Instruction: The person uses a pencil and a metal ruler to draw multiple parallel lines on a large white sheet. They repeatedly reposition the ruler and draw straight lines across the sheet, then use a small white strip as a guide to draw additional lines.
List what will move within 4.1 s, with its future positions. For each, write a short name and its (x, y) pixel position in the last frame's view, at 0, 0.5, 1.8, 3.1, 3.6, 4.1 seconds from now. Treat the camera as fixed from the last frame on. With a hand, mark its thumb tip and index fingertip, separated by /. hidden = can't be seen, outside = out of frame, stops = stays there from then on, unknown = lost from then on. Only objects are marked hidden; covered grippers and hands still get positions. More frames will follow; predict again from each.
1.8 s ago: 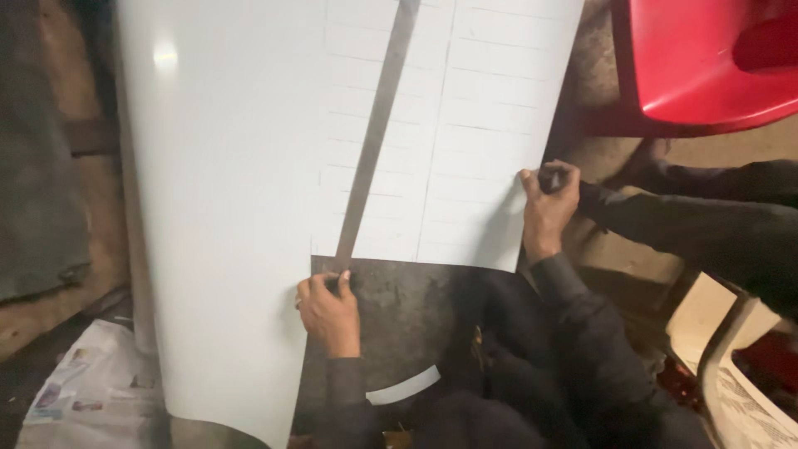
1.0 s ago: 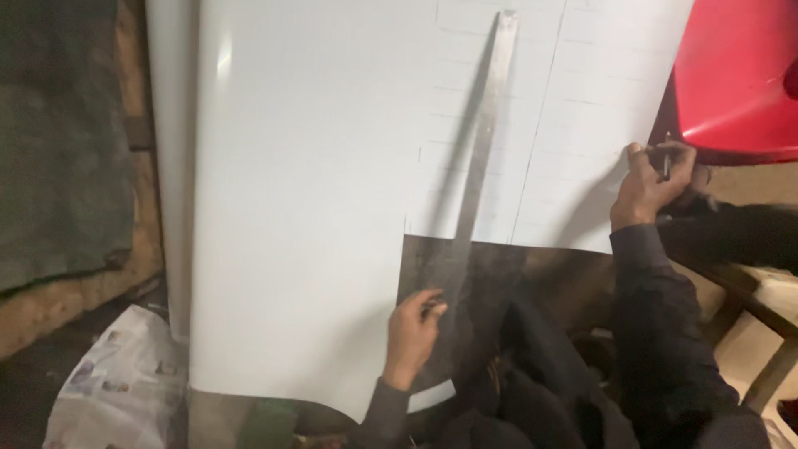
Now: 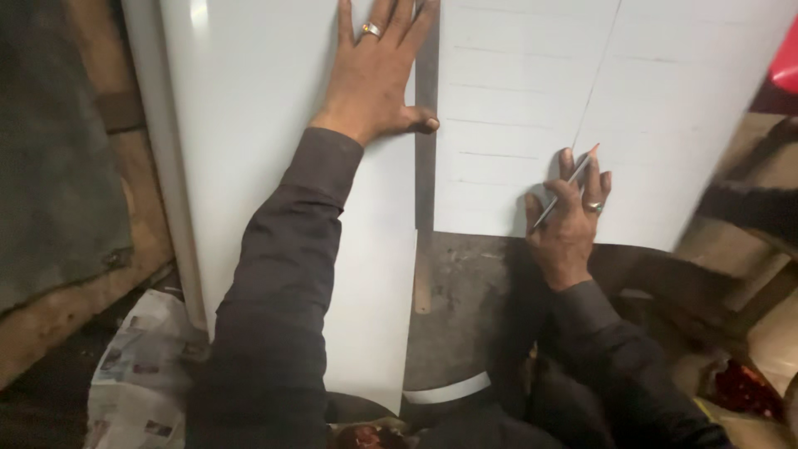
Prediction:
long metal ruler: (426, 106) (453, 120) (405, 132) (429, 128) (429, 132) (429, 124)
pencil: (567, 185) (569, 183) (593, 180) (448, 270) (437, 285) (434, 282)
left hand: (437, 130)/outside (466, 283)/(426, 273) (403, 171)/(368, 109) (417, 48)/(405, 64) (419, 53)/(402, 70) unknown
right hand: (532, 193)/(549, 185) (538, 195)/(550, 184) (564, 180)/(574, 172) (402, 289)/(435, 265) (409, 288)/(418, 283) (408, 289)/(419, 282)

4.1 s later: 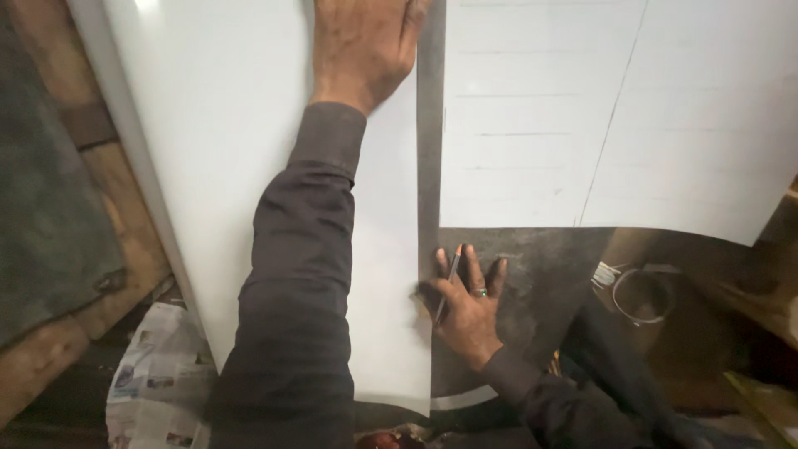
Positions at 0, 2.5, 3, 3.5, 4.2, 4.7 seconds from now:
long metal ruler: (429, 106) (410, 121) (413, 119) (414, 162) stops
pencil: (448, 282) (429, 285) (430, 285) (482, 274) (578, 336) (577, 223)
small white strip: (461, 399) (461, 399) (461, 399) (461, 399) (525, 366) (514, 220)
right hand: (419, 292)/(431, 283) (401, 309)/(420, 289) (403, 310)/(420, 287) (455, 319)/(463, 275) (550, 335)/(551, 329) (556, 227)/(589, 214)

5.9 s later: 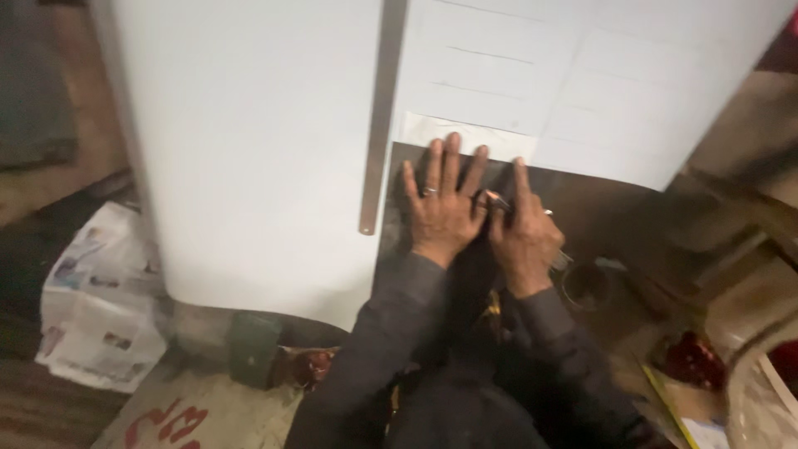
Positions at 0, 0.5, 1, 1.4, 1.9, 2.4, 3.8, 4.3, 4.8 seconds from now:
pencil: (514, 206) (533, 209) (671, 202) (676, 200) (678, 201) (682, 200) (514, 205) (520, 203) (522, 201)
small white strip: (469, 138) (498, 145) (582, 163) (592, 165) (598, 164) (594, 165) (464, 141) stops
left hand: (488, 188)/(483, 147) (510, 199)/(512, 157) (573, 219)/(575, 171) (586, 224)/(580, 173) (587, 223)/(583, 173) (584, 224)/(579, 173) (467, 196)/(461, 153) stops
right hand: (496, 198)/(522, 159) (517, 204)/(553, 171) (625, 187)/(638, 173) (640, 182)/(638, 177) (647, 181)/(643, 174) (645, 182)/(643, 175) (505, 195)/(523, 163) (507, 191)/(524, 161) (512, 188)/(528, 162)

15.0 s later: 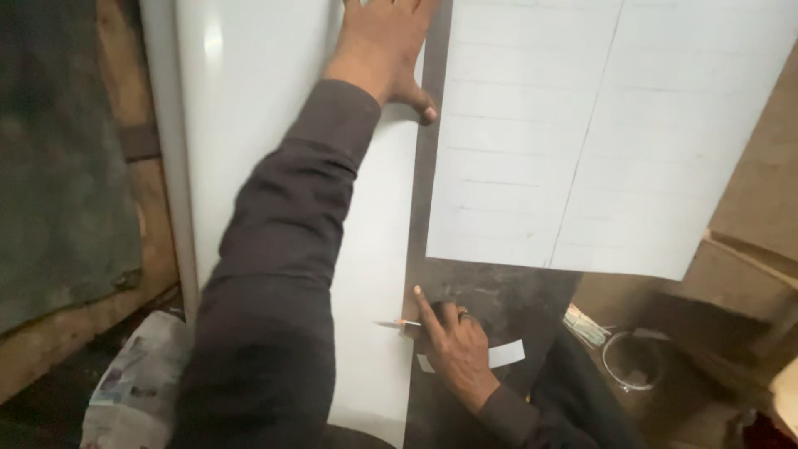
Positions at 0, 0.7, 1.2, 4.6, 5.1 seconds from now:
pencil: (421, 326) outside outside hidden (494, 216)
right hand: (423, 328)/(420, 287) outside outside (498, 8)/(493, 35) (470, 218)/(459, 200)

